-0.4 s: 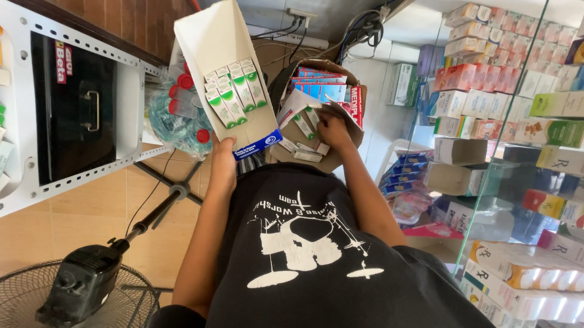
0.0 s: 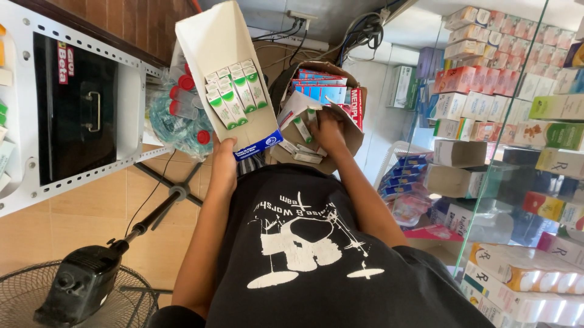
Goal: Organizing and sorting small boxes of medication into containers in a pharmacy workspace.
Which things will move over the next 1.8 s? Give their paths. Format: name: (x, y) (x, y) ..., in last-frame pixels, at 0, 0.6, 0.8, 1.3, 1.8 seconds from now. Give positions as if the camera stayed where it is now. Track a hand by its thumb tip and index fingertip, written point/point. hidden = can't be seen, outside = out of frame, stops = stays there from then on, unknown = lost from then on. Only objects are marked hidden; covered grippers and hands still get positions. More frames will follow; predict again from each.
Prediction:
open white display carton with blue front: (231, 82) (231, 84) (233, 85) (250, 80) (264, 76)
bunch of small white and green medicine boxes: (307, 125) (302, 122) (303, 121) (303, 111) (277, 77)
left hand: (232, 138)/(224, 123) (232, 139)/(226, 123) (233, 139)/(227, 122) (245, 137)/(239, 116) (262, 137)/(246, 114)
right hand: (311, 123)/(316, 108) (298, 130)/(310, 109) (299, 131)/(310, 108) (305, 123)/(305, 85) (274, 90)/(278, 55)

